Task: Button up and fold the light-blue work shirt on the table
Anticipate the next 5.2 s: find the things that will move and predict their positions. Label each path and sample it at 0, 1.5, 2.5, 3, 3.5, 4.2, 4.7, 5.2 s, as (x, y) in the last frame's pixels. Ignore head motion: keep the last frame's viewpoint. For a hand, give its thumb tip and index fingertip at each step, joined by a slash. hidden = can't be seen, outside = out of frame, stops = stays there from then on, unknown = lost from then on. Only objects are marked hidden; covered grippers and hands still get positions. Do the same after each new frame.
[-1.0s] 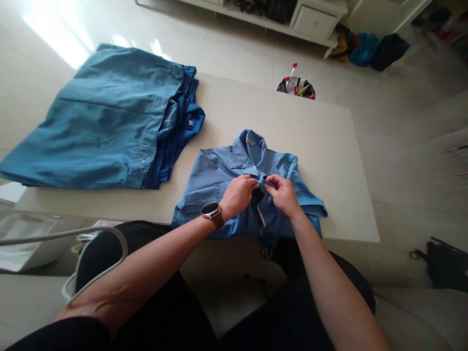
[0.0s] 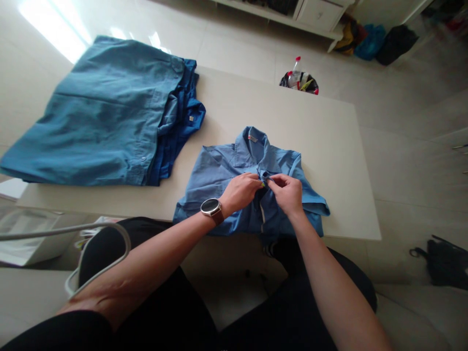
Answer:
light-blue work shirt with yellow stripe: (252, 195) (255, 194) (250, 187) (249, 173) (248, 177) (246, 181) (246, 178) (251, 177)
left hand: (260, 185)/(258, 194) (259, 181)/(258, 187) (247, 172)/(249, 154) (224, 195)/(224, 176) (210, 166)/(217, 158) (217, 166)/(221, 147) (240, 148)/(243, 136) (235, 185)/(235, 165)
right hand: (267, 179)/(266, 180) (287, 169)/(290, 174) (276, 182)/(276, 162) (290, 203)/(292, 191) (301, 187)/(301, 176) (299, 191)/(300, 176) (293, 167)/(297, 155) (303, 205)/(303, 191)

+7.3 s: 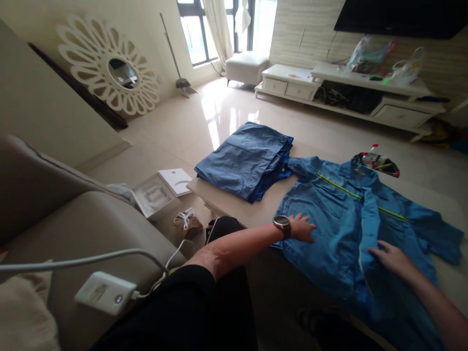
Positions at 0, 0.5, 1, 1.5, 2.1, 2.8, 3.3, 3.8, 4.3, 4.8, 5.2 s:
light-blue work shirt with yellow stripe: (351, 229) (347, 235) (262, 197) stops
small brown paper bag with white handles: (189, 223) (189, 223) (189, 223) (188, 220) (183, 219) (170, 207) (181, 212) (184, 220) (187, 224) (179, 220) (179, 218)
left hand: (314, 245)/(317, 229) (241, 193)/(244, 197) (182, 204)/(178, 202) (185, 215)/(185, 215) (178, 208)/(175, 211) (164, 201)/(163, 202) (164, 204)/(164, 206) (176, 214)/(171, 218) (168, 233)/(170, 238) (168, 219)/(167, 225) (164, 231)/(164, 236)
right hand: (357, 244)/(355, 246) (344, 280)/(342, 272) (232, 223)/(234, 228) (193, 235)/(192, 236) (180, 223)/(188, 222) (173, 207)/(177, 211) (186, 214)/(190, 216) (188, 220)/(188, 219) (195, 212)/(196, 214) (180, 212)/(180, 216) (183, 203)/(183, 208)

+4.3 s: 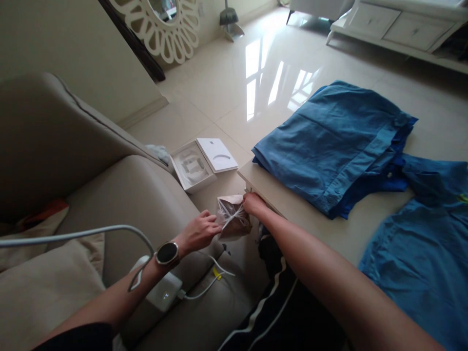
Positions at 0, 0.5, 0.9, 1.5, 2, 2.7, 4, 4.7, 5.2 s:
small brown paper bag with white handles: (233, 216) (226, 213) (227, 210) (230, 221) (222, 211) (225, 208) (232, 229) (237, 226) (220, 211)
left hand: (217, 230)/(218, 236) (219, 214)/(217, 220) (213, 227)/(213, 234) (206, 245)/(206, 255) (207, 209)/(211, 197) (225, 206)/(226, 201) (210, 243)/(215, 249) (221, 222)/(219, 235) (227, 196)/(226, 199)
right hand: (243, 204)/(242, 205) (228, 203)/(229, 207) (233, 192)/(231, 198) (236, 202)/(235, 202) unknown

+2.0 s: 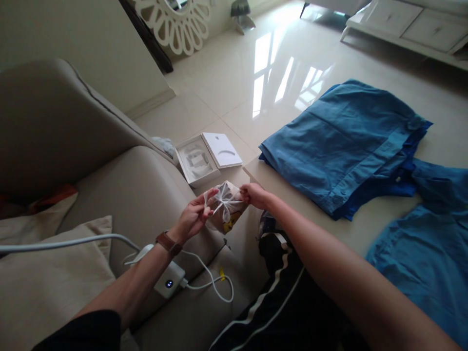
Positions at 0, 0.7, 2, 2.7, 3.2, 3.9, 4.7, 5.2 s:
light-blue work shirt with yellow stripe: (431, 258) (431, 258) (431, 258) (431, 258) (431, 258) (431, 258) (431, 258) outside
small brown paper bag with white handles: (227, 206) (230, 202) (236, 223) (241, 221) (224, 206) (244, 292) hidden hidden
left hand: (213, 203)/(216, 191) (231, 201)/(231, 196) (214, 236)/(218, 242) (226, 216)/(223, 228) (231, 192)/(230, 195) outside/(378, 345) (379, 308)/(391, 309) (377, 295)/(368, 282)

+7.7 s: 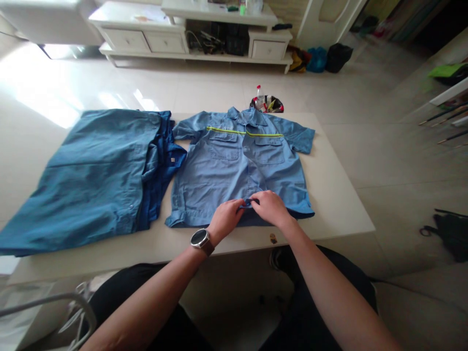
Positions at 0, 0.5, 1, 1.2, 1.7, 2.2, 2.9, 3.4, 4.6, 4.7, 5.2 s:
left hand: (243, 210)/(246, 208) (244, 206)/(247, 205) (240, 202)/(242, 201) (240, 200)/(243, 199) (243, 200)/(243, 199) (240, 201)/(249, 202) (238, 199)/(243, 198) (241, 198)/(239, 191) (239, 195)/(228, 190) stops
right hand: (252, 200)/(248, 202) (249, 200)/(247, 202) (247, 199)/(245, 202) (249, 193)/(248, 195) (250, 191)/(249, 193) (249, 192)/(247, 193) (245, 194)/(243, 196) (243, 197)/(241, 195) (241, 198)/(242, 198) stops

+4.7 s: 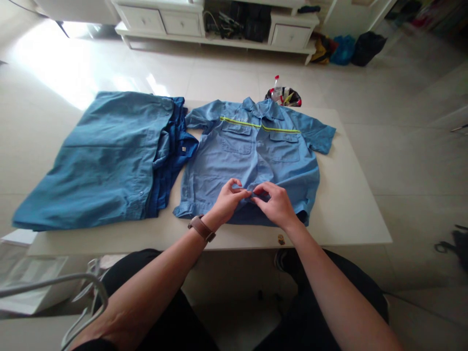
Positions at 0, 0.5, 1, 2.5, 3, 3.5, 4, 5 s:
left hand: (252, 193)/(240, 185) (253, 191)/(239, 185) (251, 197)/(244, 190) (251, 191)/(241, 185) (251, 190)/(243, 185) (254, 194)/(246, 188) (253, 191)/(241, 186) (249, 182)/(235, 180)

